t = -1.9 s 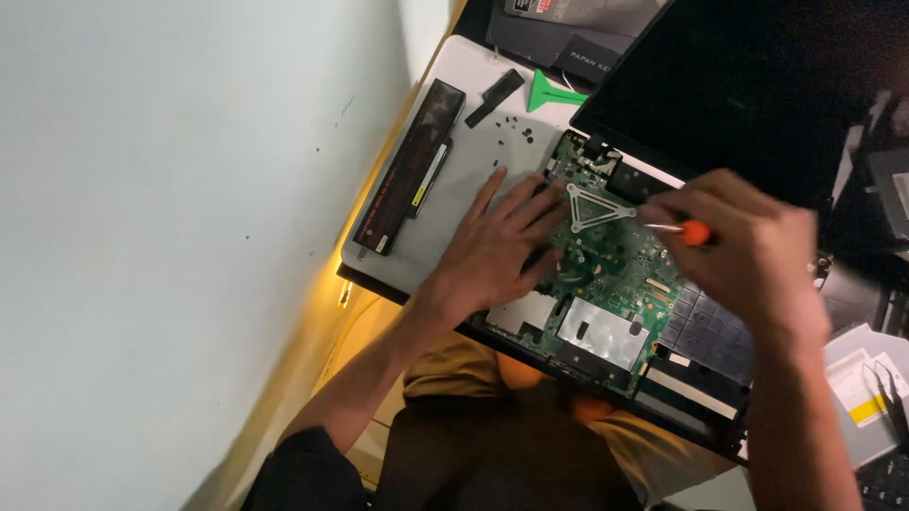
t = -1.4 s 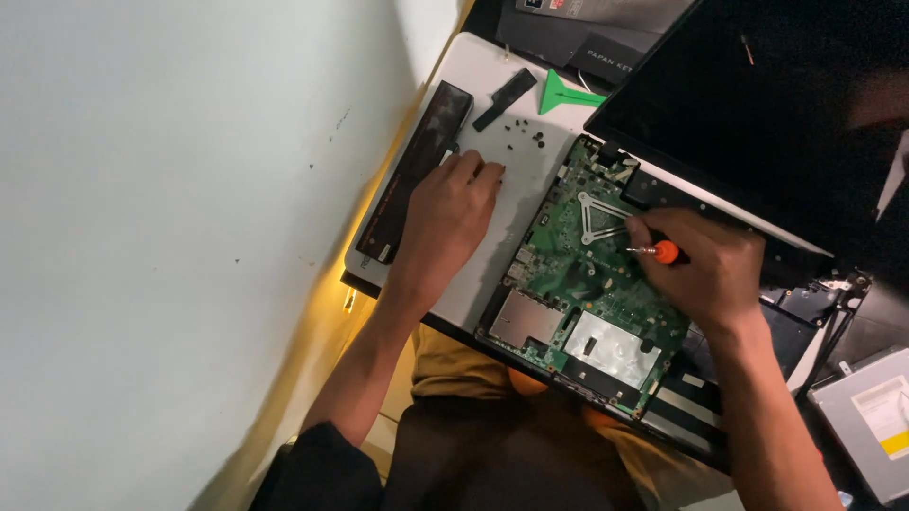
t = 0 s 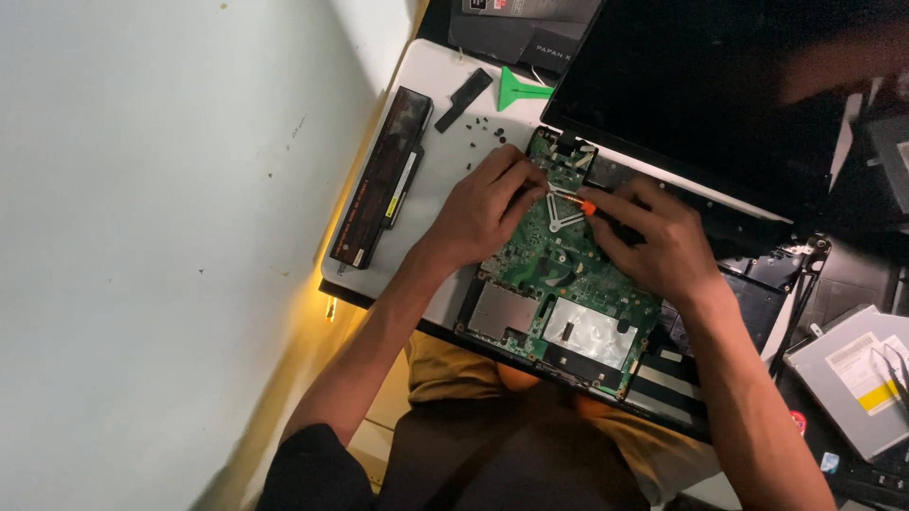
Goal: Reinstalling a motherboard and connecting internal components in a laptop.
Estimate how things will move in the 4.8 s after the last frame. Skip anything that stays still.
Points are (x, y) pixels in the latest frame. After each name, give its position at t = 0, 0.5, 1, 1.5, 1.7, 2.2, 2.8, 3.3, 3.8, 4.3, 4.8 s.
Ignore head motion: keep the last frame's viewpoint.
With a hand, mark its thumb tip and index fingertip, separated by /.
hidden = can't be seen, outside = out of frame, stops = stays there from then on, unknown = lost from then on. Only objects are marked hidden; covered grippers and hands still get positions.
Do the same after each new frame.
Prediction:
orange and black screwdriver: (588, 209) (575, 202) (599, 189) (573, 148) (572, 147) (570, 144) (561, 135) (563, 120) (559, 114) (569, 105) (563, 115)
left hand: (540, 184)/(543, 180) (542, 191)/(542, 185) (539, 182)/(544, 175) (522, 168)/(526, 145) (523, 167)/(531, 150) (524, 167)/(529, 144) (522, 169)/(529, 145) (522, 169)/(525, 140) (538, 165)/(534, 122) (556, 152)/(557, 129) (553, 143)/(559, 126)
right hand: (597, 219)/(584, 196) (607, 218)/(588, 206) (592, 194)/(594, 170) (576, 153)/(572, 135) (575, 151)/(570, 133) (568, 147)/(562, 124) (556, 150)/(551, 112) (552, 127)/(557, 90) (524, 88)/(617, 118) (530, 101)/(606, 107) (535, 114)/(578, 81)

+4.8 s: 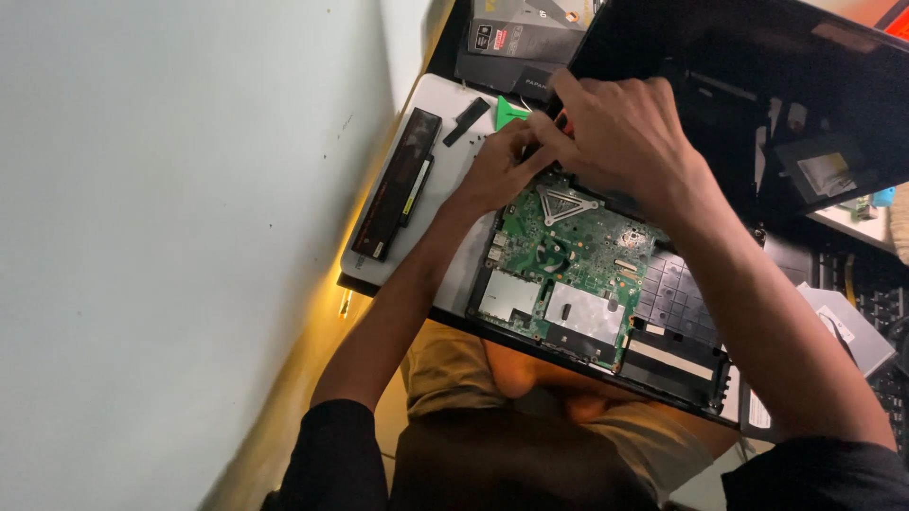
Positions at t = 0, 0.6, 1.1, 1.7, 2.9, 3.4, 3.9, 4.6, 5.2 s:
orange and black screwdriver: (560, 124) hidden hidden hidden (549, 141) (549, 126) hidden hidden (551, 126)
left hand: (549, 155)/(552, 143) (560, 163)/(551, 155) (554, 156)/(549, 155) (539, 140)/(549, 150) (541, 167)/(547, 131) (549, 154)/(545, 150) (544, 143)/(548, 150) (531, 160)/(545, 148) (523, 144)/(544, 148)
right hand: (538, 122)/(569, 99) (538, 113)/(572, 119) (530, 124)/(558, 100) (544, 123)/(566, 115) (538, 136)/(568, 112) (540, 140)/(561, 115) (542, 132)/(563, 120) (527, 130)/(564, 116) (528, 123)/(578, 120)

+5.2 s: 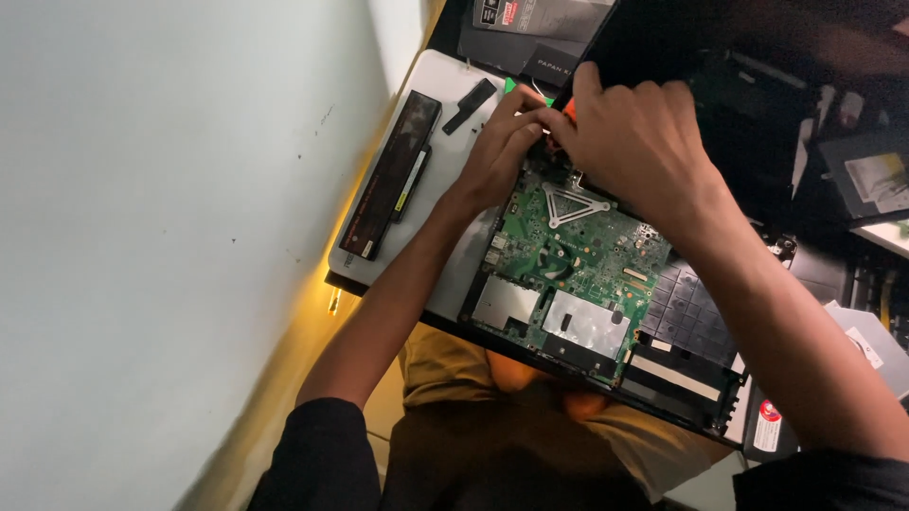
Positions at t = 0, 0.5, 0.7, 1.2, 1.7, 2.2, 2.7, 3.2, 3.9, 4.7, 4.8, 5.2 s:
orange and black screwdriver: (570, 109) hidden hidden hidden (610, 137) (739, 223) (851, 216) (806, 211) (778, 210) (759, 211) (758, 221) (581, 290)
left hand: (536, 129)/(560, 133) (532, 119)/(554, 118) (532, 120)/(549, 118) (510, 108)/(542, 120) (475, 115)/(490, 124) (473, 154)/(471, 144) (549, 217)/(549, 190) (667, 338)/(654, 318) (664, 303)/(676, 295) (539, 335)/(568, 293) (537, 339)/(552, 320) (588, 296)/(613, 262)
right hand: (543, 105)/(600, 103) (554, 110)/(594, 104) (566, 123)/(584, 108) (561, 136)/(587, 115) (598, 152)/(615, 129) (743, 235)/(772, 214) (854, 236)/(871, 207) (814, 231)/(825, 202) (781, 228)/(796, 202) (758, 224)/(781, 200) (763, 232)/(782, 210) (594, 313)/(600, 284)

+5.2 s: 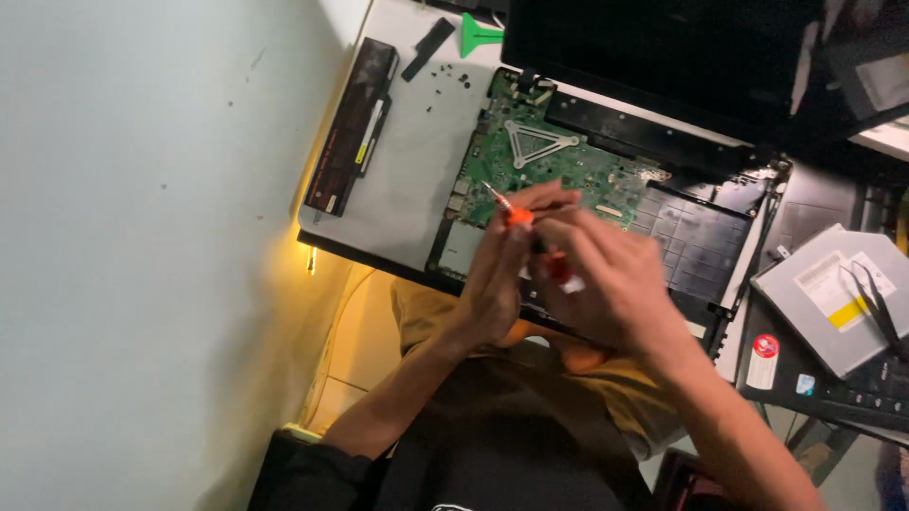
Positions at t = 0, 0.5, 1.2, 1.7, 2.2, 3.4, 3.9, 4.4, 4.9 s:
orange and black screwdriver: (527, 227) (412, 171) (419, 165) (419, 165) (428, 161) (429, 131) stops
black tweezers: (871, 302) (871, 302) (881, 348) (545, 248) hidden (411, 164) (411, 164) (411, 164) (438, 166)
silver optical drive: (841, 298) (841, 298) (841, 298) (841, 298) (833, 328) (852, 340) (864, 342) (877, 320) (877, 320)
left hand: (516, 224)/(553, 192) (430, 172)/(428, 149) (590, 247)/(603, 215) (582, 257)/(598, 267) (413, 183)/(420, 151) (698, 414)/(728, 407) (726, 385)/(734, 372) (403, 186)/(400, 163) (427, 182)/(428, 167)
right hand: (549, 253)/(545, 218) (787, 354)/(850, 300) (882, 356)/(908, 348) (710, 351)/(743, 297) (783, 379)/(885, 302) (796, 381)/(869, 310) (802, 391)/(908, 325) (545, 312)/(542, 250) (498, 208)/(507, 195)

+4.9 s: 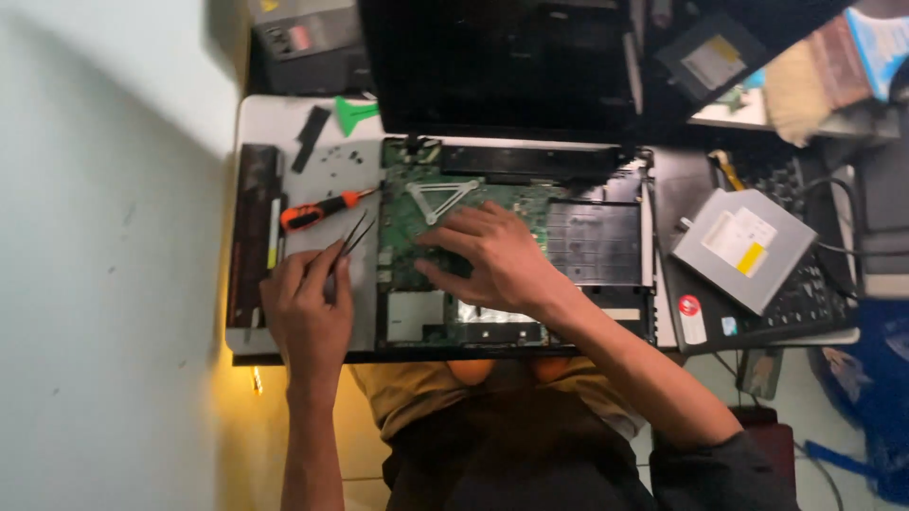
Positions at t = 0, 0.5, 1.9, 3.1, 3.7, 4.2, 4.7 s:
small USB port circuit board: hidden hidden (370, 266) (382, 256) stops
left hand: (345, 258)/(342, 244) (457, 247)/(458, 226) (368, 274)/(360, 246) (375, 264)/(362, 244) (361, 262)/(345, 243) (376, 263)/(354, 247) (373, 264)/(351, 246)
right hand: (422, 260)/(426, 245) (750, 136)/(768, 118) (401, 215)/(368, 200) (377, 167)/(368, 157) (410, 229)/(402, 225) (403, 229)/(391, 226) (406, 223)/(393, 221)

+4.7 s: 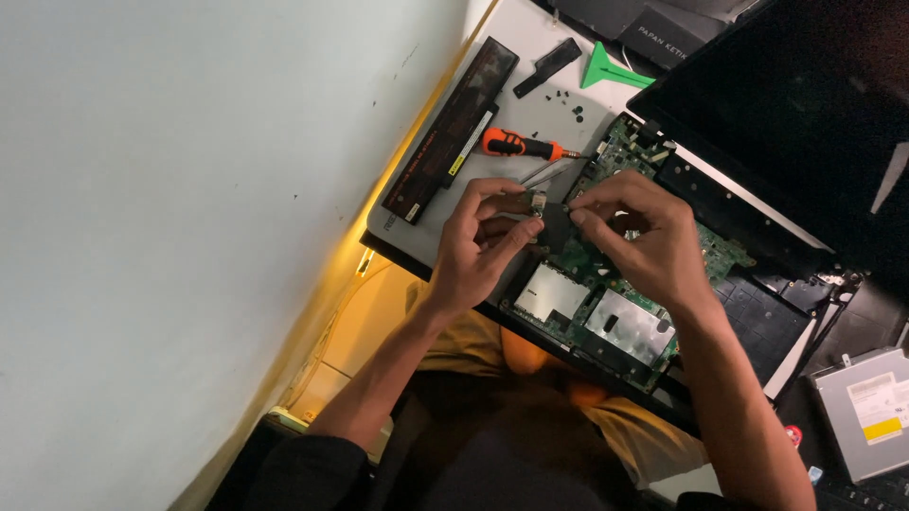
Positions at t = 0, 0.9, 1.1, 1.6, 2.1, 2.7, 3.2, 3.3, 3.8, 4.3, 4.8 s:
small USB port circuit board: (548, 221) (537, 204) (538, 207) (536, 207) (520, 199) (526, 202) (541, 214) (542, 214) (547, 224) (542, 221) (547, 227)
left hand: (534, 224)/(522, 193) (525, 215)/(498, 197) (525, 216)/(500, 199) (522, 215)/(499, 200) (507, 207)/(484, 189) (513, 212)/(495, 185) (535, 228)/(522, 191) (537, 231)/(525, 192) (538, 221)/(529, 192) (537, 223)/(529, 188) (541, 226)/(514, 165)
right hand: (584, 208)/(575, 199) (555, 234)/(554, 232) (553, 235)/(553, 231) (558, 231)/(559, 225) (575, 137)/(571, 116) (549, 91)/(564, 95) (540, 105)/(552, 103) (545, 114)/(549, 104) (540, 199)/(537, 189) (538, 199)/(549, 209) (532, 204)/(547, 206)

